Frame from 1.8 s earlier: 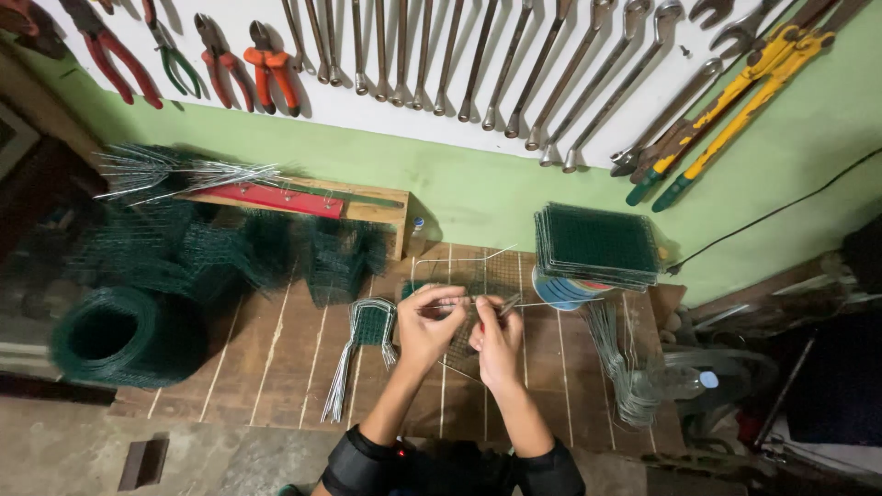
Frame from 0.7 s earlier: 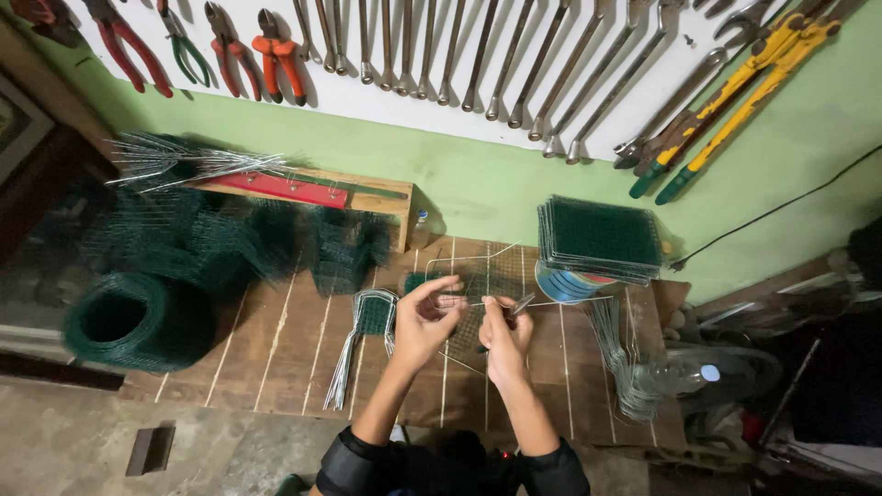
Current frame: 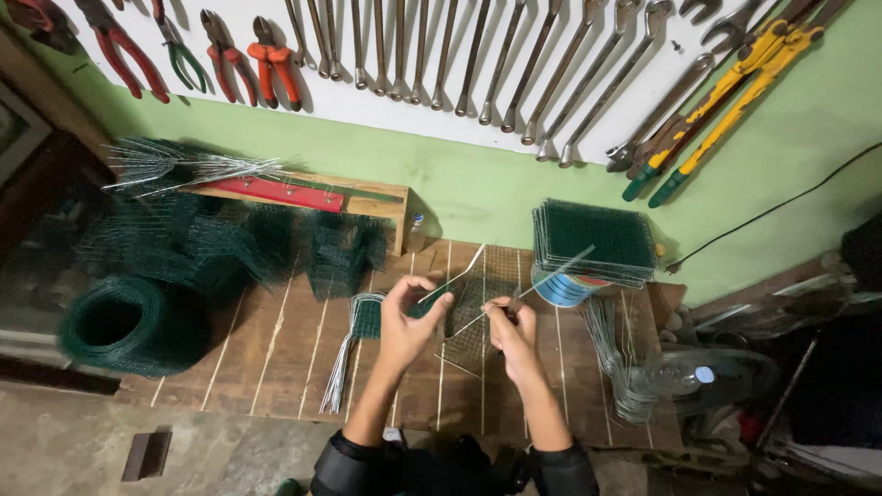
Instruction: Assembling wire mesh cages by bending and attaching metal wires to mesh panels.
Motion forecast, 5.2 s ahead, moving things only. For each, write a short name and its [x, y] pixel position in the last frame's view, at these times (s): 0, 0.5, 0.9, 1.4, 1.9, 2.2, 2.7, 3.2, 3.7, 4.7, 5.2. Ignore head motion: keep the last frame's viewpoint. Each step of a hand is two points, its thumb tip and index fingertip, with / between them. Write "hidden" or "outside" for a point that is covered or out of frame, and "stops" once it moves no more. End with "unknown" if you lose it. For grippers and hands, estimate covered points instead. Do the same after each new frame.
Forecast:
bent wire frame with small mesh panel: [464, 300] [443, 287] [439, 293] [429, 280] [456, 282] [443, 272] [401, 252] [407, 254] [425, 263] [452, 276] [458, 277]
red-handled needle-nose pliers: [511, 317] [502, 305] [479, 316] [471, 314] [456, 330] [443, 338] [453, 311] [450, 312] [469, 302] [492, 300] [496, 300]
left hand: [448, 297]/[433, 291] [431, 299]/[416, 277] [438, 296]/[411, 296] [422, 287]/[404, 294] [447, 292]/[422, 302] [434, 283]/[410, 296] [411, 271]/[389, 284] [421, 280]/[399, 276] [416, 281]/[404, 271] [436, 293]/[426, 279] [440, 296]/[430, 280]
right hand: [488, 306]/[487, 310] [487, 315]/[489, 288] [464, 319]/[462, 307] [460, 324]/[456, 307] [439, 338]/[442, 316] [452, 335]/[450, 353] [455, 332]/[447, 329] [449, 333]/[444, 321] [465, 321]/[473, 300] [494, 314]/[498, 299] [498, 312]/[507, 294]

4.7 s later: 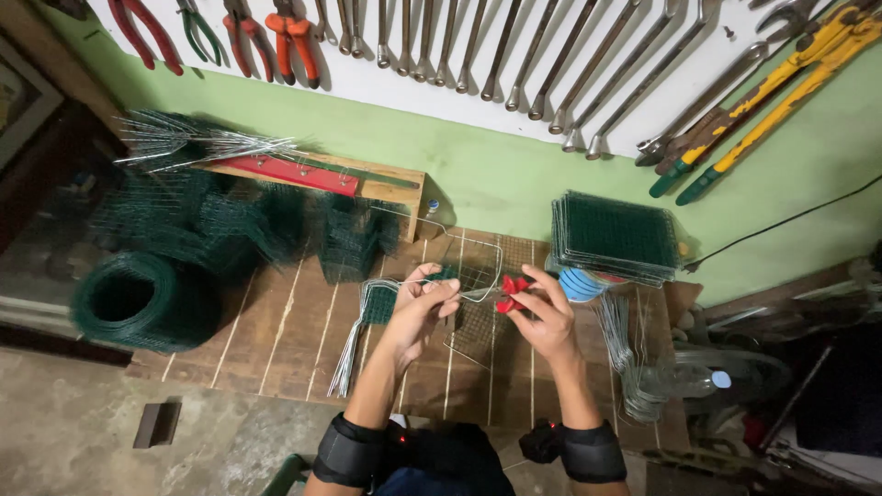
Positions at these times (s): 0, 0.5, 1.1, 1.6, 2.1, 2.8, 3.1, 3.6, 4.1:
red-handled needle-nose pliers: [507, 293] [512, 294] [511, 296] [505, 300] [489, 316] [506, 286] [505, 295] [493, 308] [492, 305]
left hand: [452, 284]/[441, 269] [455, 287]/[445, 271] [454, 291]/[447, 273] [455, 290]/[439, 267] [455, 283]/[436, 270] [455, 286]/[442, 279] [457, 288]/[437, 282] [462, 295]/[438, 295] [463, 289]/[444, 293]
right hand: [508, 308]/[514, 293] [512, 306]/[524, 289] [513, 308]/[517, 281] [502, 314]/[518, 287] [483, 325]/[487, 292] [483, 302]/[495, 283] [482, 302]/[494, 285] [478, 309]/[476, 297] [481, 308]/[476, 294]

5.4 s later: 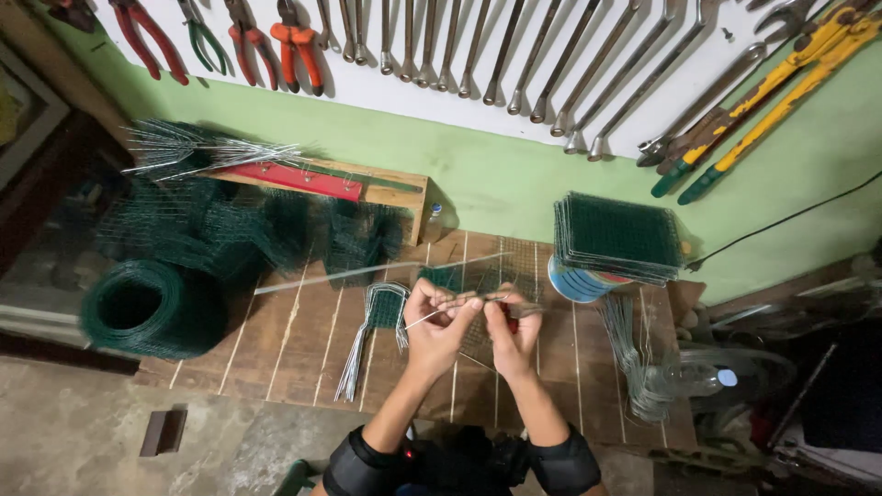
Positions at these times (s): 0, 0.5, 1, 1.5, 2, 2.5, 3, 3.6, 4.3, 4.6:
bent wire frame with small mesh panel: [464, 280] [450, 264] [448, 262] [443, 263] [445, 261] [455, 264] [445, 275] [471, 281] [488, 291] [487, 290]
red-handled needle-nose pliers: [503, 311] [476, 320] [473, 315] [467, 324] [475, 304] [489, 293] [468, 319] [503, 292] [512, 301] [514, 300]
left hand: [476, 303]/[444, 307] [459, 289]/[432, 295] [454, 286]/[432, 290] [452, 287]/[427, 295] [445, 288]/[425, 280] [449, 292]/[435, 281] [450, 293]/[430, 290] [459, 302]/[451, 280] [472, 313]/[467, 290] [474, 313]/[466, 293]
right hand: [488, 305]/[486, 306] [484, 316]/[485, 300] [474, 311]/[470, 295] [472, 307]/[459, 293] [462, 301]/[469, 297] [470, 300]/[481, 281] [463, 312]/[457, 323] [476, 317]/[481, 290] [491, 327]/[487, 301] [493, 327]/[490, 301]

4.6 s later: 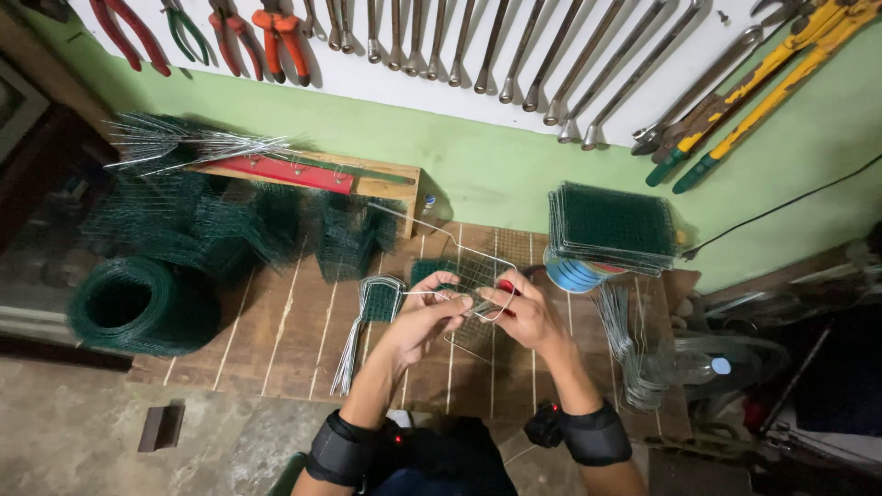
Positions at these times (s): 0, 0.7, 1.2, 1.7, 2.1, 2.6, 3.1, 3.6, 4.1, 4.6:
bent wire frame with small mesh panel: [478, 278] [466, 271] [462, 262] [478, 257] [506, 254] [507, 265] [510, 268] [519, 272] stops
red-handled needle-nose pliers: [506, 288] [497, 291] [489, 304] [518, 287] [548, 283] [545, 305] [551, 305] stops
left hand: [465, 301]/[457, 282] [460, 298]/[447, 280] [464, 290]/[453, 275] [475, 283]/[460, 268] [470, 282]/[463, 268] [476, 297]/[475, 274] [484, 309]/[486, 276] [492, 311]/[491, 281] [491, 298]/[488, 279] [491, 309]/[492, 277]
right hand: [485, 316]/[481, 289] [470, 310]/[484, 291] [474, 298]/[482, 301] [504, 286]/[498, 278] [533, 273]/[530, 285] [537, 291]/[523, 295] [536, 294]/[533, 307] stops

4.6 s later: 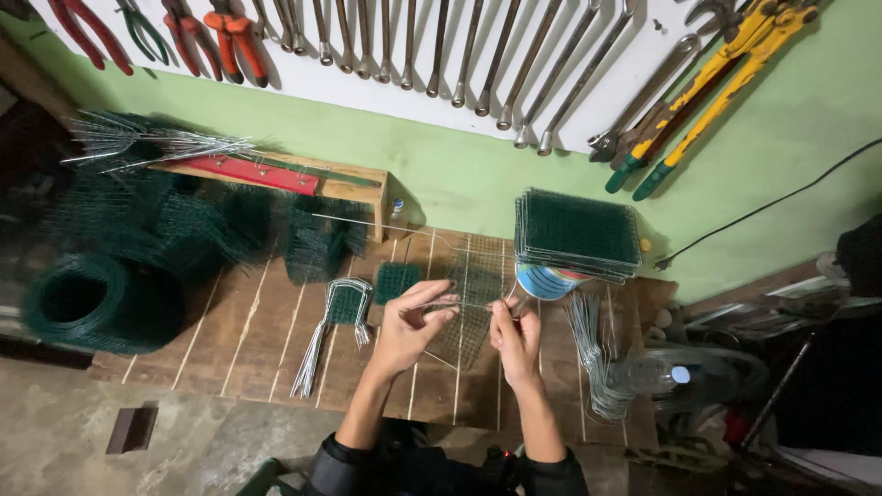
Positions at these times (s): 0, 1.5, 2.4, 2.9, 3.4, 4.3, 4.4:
bent wire frame with small mesh panel: [477, 277] [468, 277] [457, 280] stops
red-handled needle-nose pliers: [514, 314] [504, 318] [485, 322] stops
left hand: [449, 315]/[451, 283] [454, 322]/[436, 279] [443, 304]/[422, 276] [422, 301]/[413, 284] [422, 303]/[409, 290] [435, 311]/[379, 268] [434, 309]/[363, 272]
right hand: [499, 305]/[494, 315] [491, 305]/[489, 319] [465, 308]/[466, 327] stops

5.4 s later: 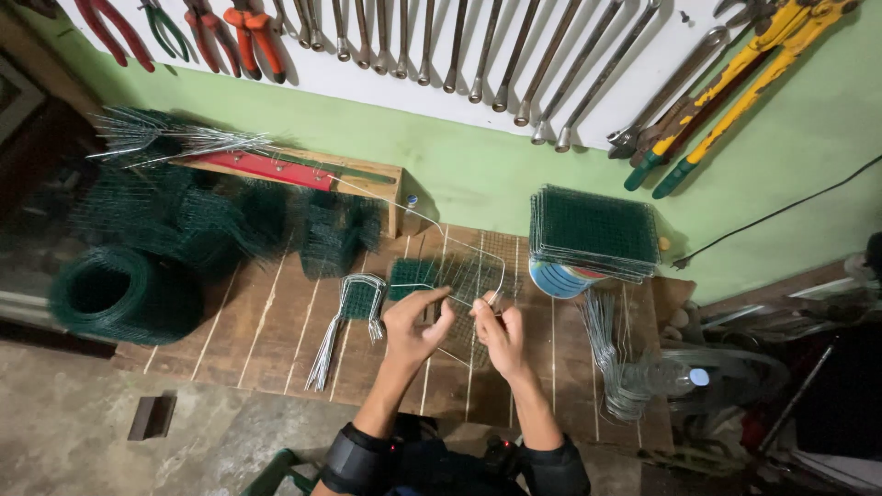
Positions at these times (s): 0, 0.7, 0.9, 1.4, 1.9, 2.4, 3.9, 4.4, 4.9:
bent wire frame with small mesh panel: [469, 274] [469, 277] [472, 274] [469, 275] [471, 276] [474, 277] [426, 257] [400, 283] [377, 292]
red-handled needle-nose pliers: [496, 311] [495, 312] [499, 311] [496, 314] [498, 314] [503, 313] [478, 279] [445, 287] [406, 289]
left hand: [447, 302]/[445, 286] [456, 299]/[448, 282] [462, 309]/[454, 281] [461, 309]/[455, 296] [463, 311]/[457, 300] [447, 304]/[432, 276] [401, 279]/[395, 262] [334, 274]/[323, 251] [286, 334]/[287, 330]
right hand: [480, 303]/[477, 319] [479, 305]/[484, 320] [484, 302]/[484, 316] [478, 305]/[482, 324] [480, 305]/[481, 322] [487, 304]/[482, 319] [459, 273]/[452, 277] [431, 286]/[432, 291] [394, 285]/[404, 286]

